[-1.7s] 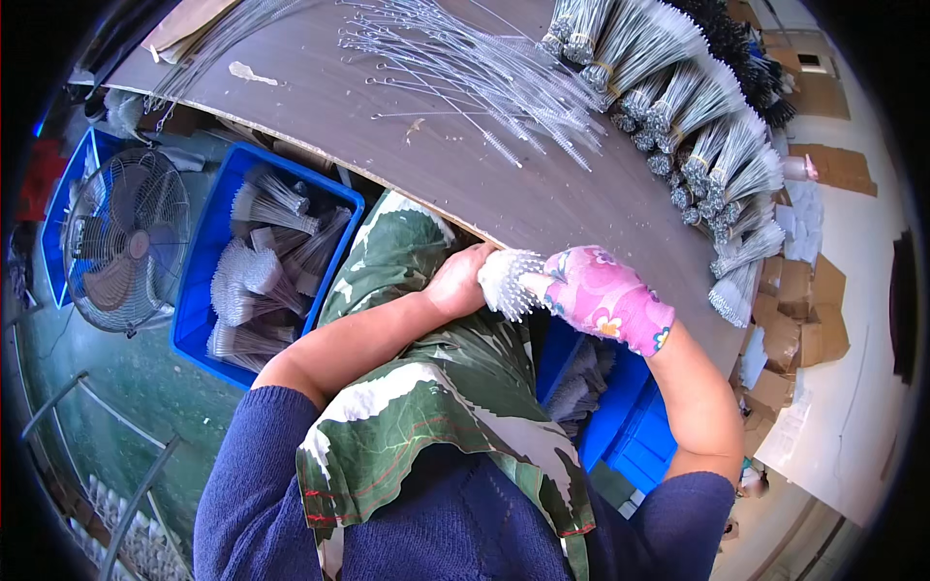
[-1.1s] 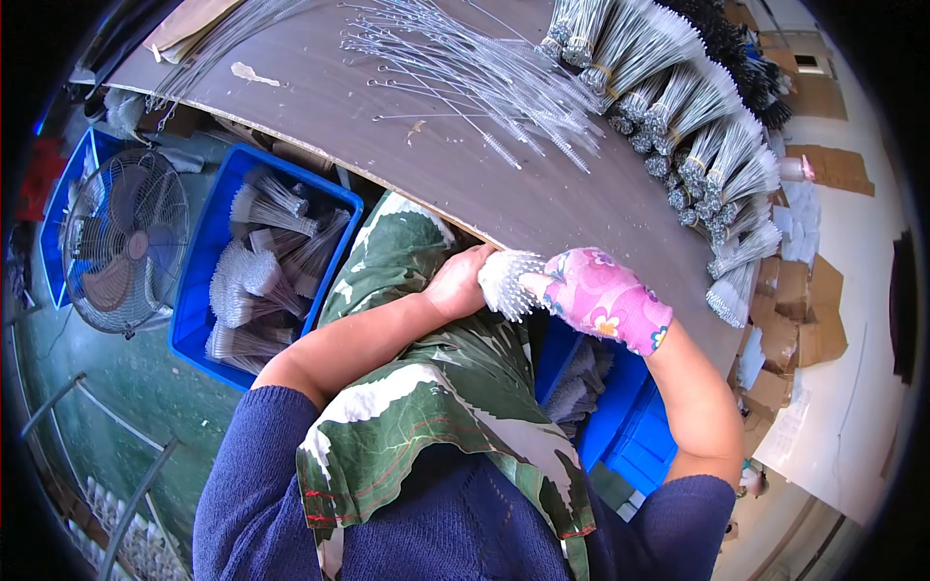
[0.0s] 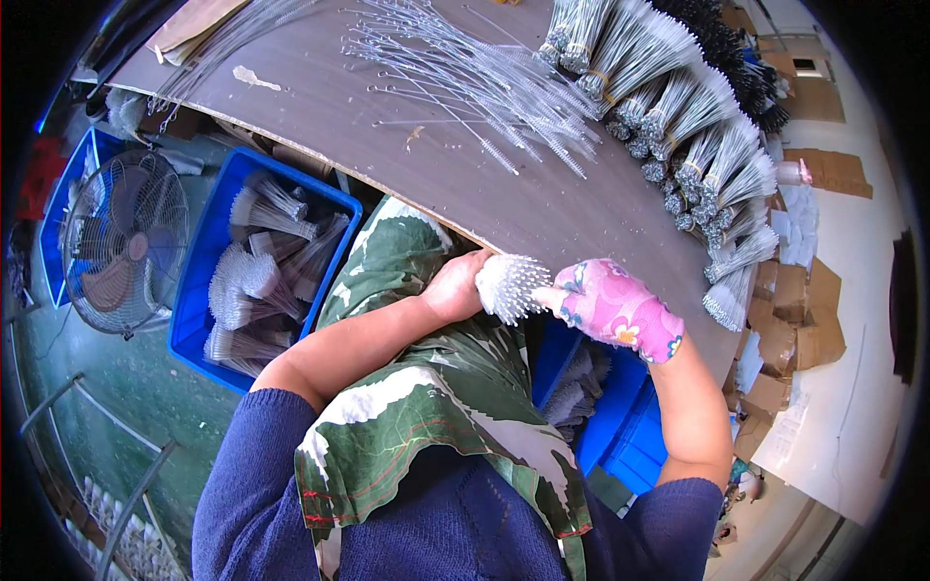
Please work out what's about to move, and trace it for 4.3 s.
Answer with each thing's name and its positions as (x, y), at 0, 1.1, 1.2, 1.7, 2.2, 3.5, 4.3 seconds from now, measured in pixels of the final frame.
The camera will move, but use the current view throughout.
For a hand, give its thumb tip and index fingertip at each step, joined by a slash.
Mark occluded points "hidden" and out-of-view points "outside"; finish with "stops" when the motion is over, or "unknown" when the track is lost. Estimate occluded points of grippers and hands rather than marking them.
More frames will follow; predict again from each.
bundle of white wire brushes: (510, 286) (531, 304) (525, 273) (523, 263) (495, 272) (486, 278) (490, 268)
small blue-handled snips: hidden (627, 277) (659, 248) (568, 277) (538, 294) (563, 299) (568, 258)
left hand: (503, 288)/(504, 258) (523, 309)/(535, 284) (508, 325)/(522, 305) (509, 318)/(523, 297) (492, 285)/(505, 258) (493, 287)/(503, 272) (496, 297)/(506, 271)
right hand: (538, 296)/(560, 305) (604, 245)/(597, 283) (679, 202)/(643, 229) (529, 304)/(548, 230) (492, 311)/(535, 246) (541, 307)/(537, 297) (571, 224)/(540, 241)

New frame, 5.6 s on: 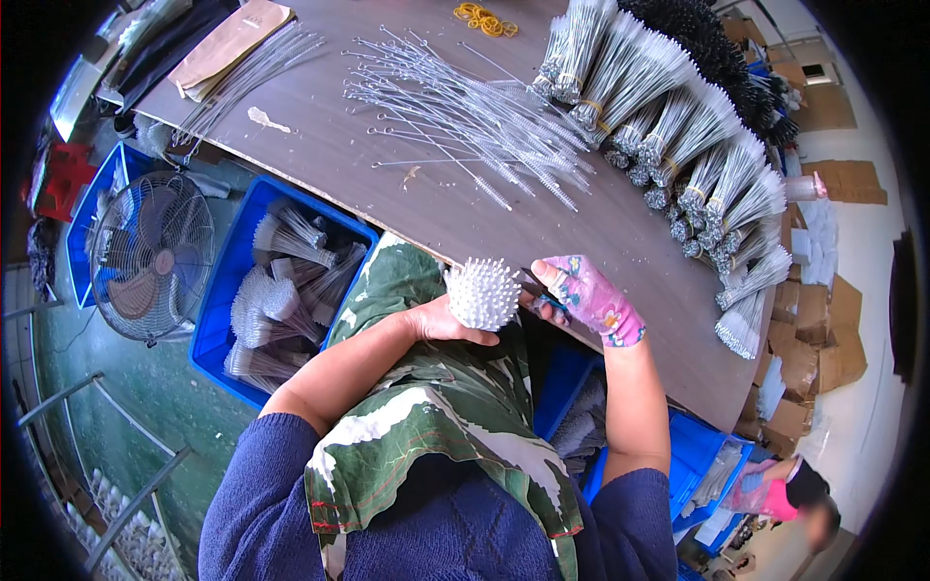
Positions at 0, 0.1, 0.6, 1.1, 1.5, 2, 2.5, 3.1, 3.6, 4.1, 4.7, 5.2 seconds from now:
bundle of white wire brushes: (482, 295) (484, 295) (496, 303) (532, 333) (523, 309) (522, 311) (519, 310) (519, 312) (520, 315) (516, 323) stops
small blue-handled snips: (541, 293) (541, 294) (572, 280) (570, 278) (571, 287) (559, 267) (566, 265) (573, 301) (556, 284) (527, 291) (558, 270) (583, 252)
single thin wire brush: hidden hidden hidden hidden hidden hidden hidden hidden hidden (501, 287) (583, 131) (543, 190)
left hand: (496, 347)/(518, 308) (499, 346)/(520, 306) (506, 344)/(517, 309) (518, 364)/(527, 308) (508, 341)/(516, 315) (508, 342)/(516, 311) (506, 339)/(513, 316) (505, 339)/(517, 313) (513, 342)/(517, 305) (509, 351)/(518, 320) (506, 344)/(518, 322) (505, 345)/(515, 327)
right hand: (533, 263)/(530, 296) (534, 265)/(529, 297) (537, 282)/(543, 275) (545, 276)/(545, 277) (551, 285)/(545, 277) (534, 267)/(530, 269) (544, 269)/(538, 267) (558, 307)/(555, 279) (538, 288)/(541, 274) (519, 302)/(511, 284) (625, 146)/(625, 135) (562, 243)/(563, 237)

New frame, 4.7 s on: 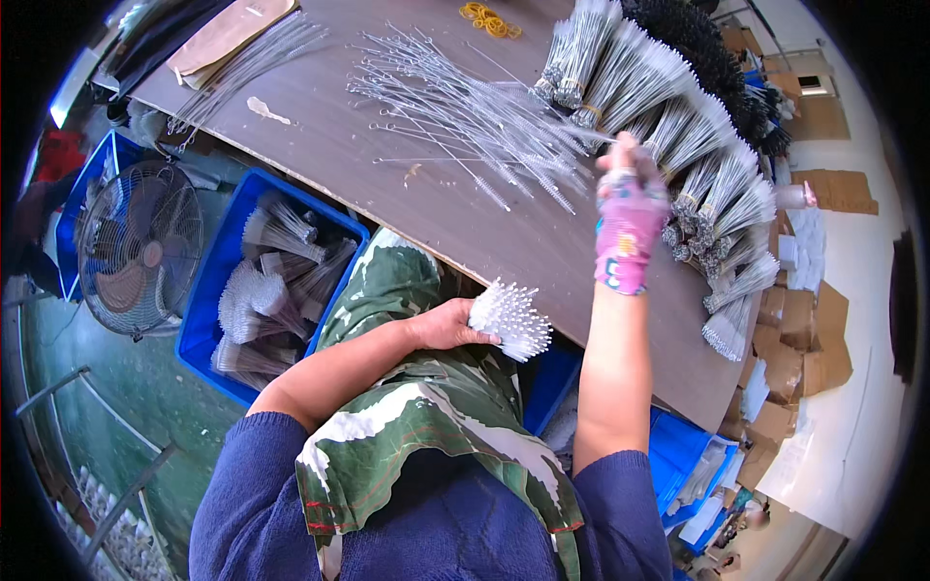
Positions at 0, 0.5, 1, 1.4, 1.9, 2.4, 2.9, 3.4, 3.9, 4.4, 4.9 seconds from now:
bundle of white wire brushes: (507, 320) (506, 321) (500, 321) (502, 325) (501, 321) (499, 314) (499, 315) (540, 263) (529, 283) (533, 297) (529, 292)
small blue-handled snips: (550, 269) (574, 252) (564, 164) (555, 165) (525, 148) (496, 132) (570, 175) (624, 273) (618, 290) (619, 316) (622, 296)
single thin wire brush: (578, 134) (536, 191) hidden hidden hidden hidden hidden hidden hidden hidden hidden
left hand: (496, 342)/(508, 320) (495, 343)/(505, 325) (491, 343)/(502, 322) (490, 348)/(505, 326) (492, 342)/(506, 324) (489, 337)/(500, 324) (495, 339)/(505, 321) (561, 304)/(561, 278) (545, 309)/(545, 295) (544, 331)/(545, 303) (543, 326)/(547, 301)
right hand: (620, 150)/(620, 139) (555, 243)/(556, 237) (564, 172)/(564, 150) (552, 173)/(560, 156) (491, 146)/(506, 134) (491, 144)/(503, 128) (555, 177)/(574, 163) (603, 276)/(626, 242) (592, 289)/(599, 267) (603, 304)/(605, 284) (601, 287)/(615, 268)

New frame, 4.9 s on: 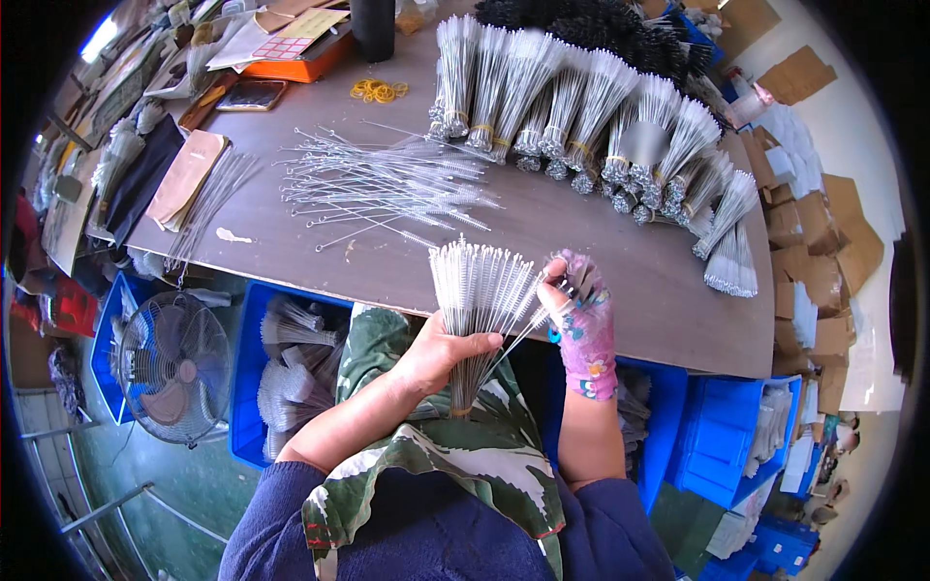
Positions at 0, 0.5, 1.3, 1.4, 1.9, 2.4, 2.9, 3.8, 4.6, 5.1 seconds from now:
bundle of white wire brushes: (477, 312) (494, 314) (492, 322) (491, 319) (492, 320) (482, 315) (489, 321) (498, 319) (492, 312) (481, 321)
small blue-handled snips: (568, 283) (578, 287) (581, 306) (578, 300) (568, 293) (575, 277) (578, 291) (550, 264) (531, 244) (536, 263)
right hand: (543, 283)/(551, 260) (551, 288)/(565, 271) (554, 303)/(565, 287) (554, 305)/(564, 289) (547, 302)/(552, 278) (550, 284)/(553, 265) (554, 295)/(550, 270) (523, 278)/(520, 261) (508, 269)/(513, 259) (510, 278)/(513, 272)

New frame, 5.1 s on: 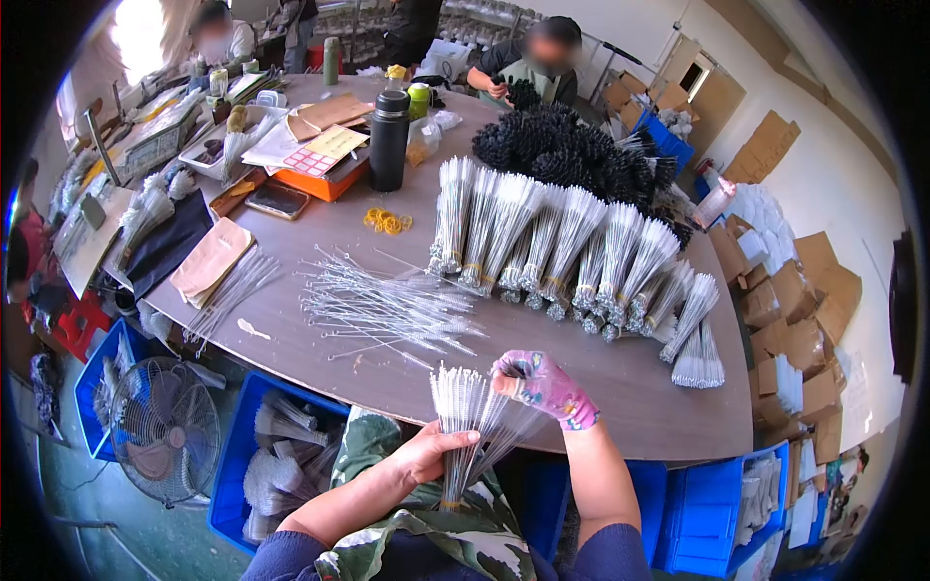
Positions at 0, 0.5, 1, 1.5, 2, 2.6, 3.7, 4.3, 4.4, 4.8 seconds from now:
left hand: (474, 436)/(481, 424) (471, 432)/(480, 413) (470, 435)/(476, 415) (485, 444)/(487, 418) (473, 448)/(474, 430) (493, 443)/(493, 427) (476, 434)/(481, 416) stops
right hand: (493, 389)/(496, 384) (500, 392)/(486, 374) (491, 399)/(488, 370) (498, 401)/(507, 389) (508, 403)/(517, 394) (475, 353)/(474, 364) (491, 402)/(485, 379) (485, 395)/(490, 385) (485, 399)/(492, 388) (480, 393)/(485, 377)

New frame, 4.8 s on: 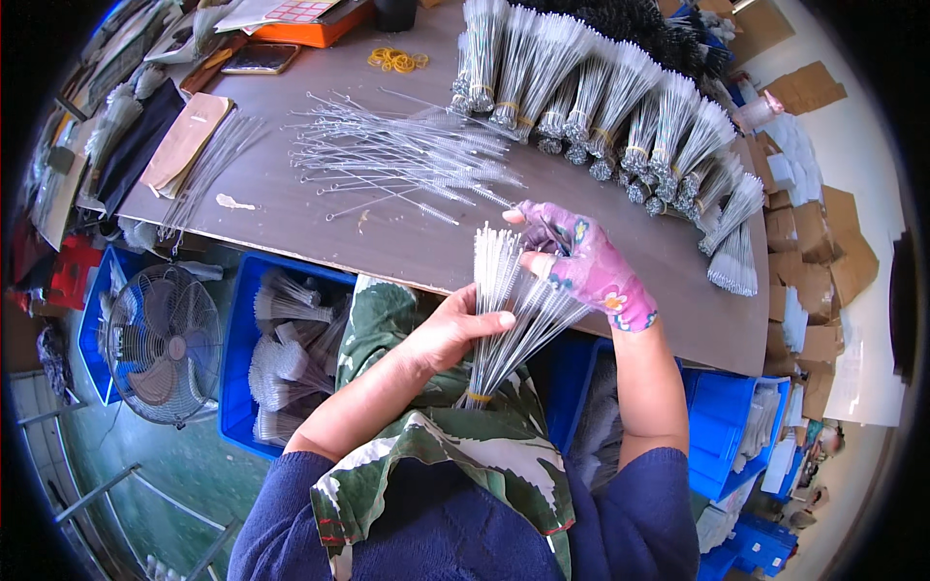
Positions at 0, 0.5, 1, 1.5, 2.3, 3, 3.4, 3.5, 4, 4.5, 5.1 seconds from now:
bundle of white wire brushes: (507, 308) (502, 296) (518, 303) (515, 291) (509, 310) (505, 314) (506, 306) (510, 307) (516, 309) (524, 306) (550, 289)
small blue-handled snips: (549, 240) (553, 229) hidden hidden (569, 251) (561, 254) (544, 237) (540, 233) hidden hidden (634, 268)
left hand: (510, 315)/(516, 292) (497, 305)/(506, 281) (528, 314)/(526, 298) (519, 303)/(515, 282) (527, 329)/(532, 302) (506, 331)/(512, 307) (514, 322)/(513, 304) (506, 322)/(511, 306) (523, 324)/(517, 308) (516, 317)/(524, 308) (509, 335)/(510, 311)
right hand: (520, 260)/(526, 240) (524, 252)/(536, 244) (508, 223)/(509, 222) (550, 239)/(541, 232) (544, 284)/(544, 259) (538, 290)/(536, 265) (513, 254)/(505, 229) (530, 256)/(516, 232) (525, 254)/(527, 246) (522, 253)/(517, 246) (597, 292)/(602, 275)

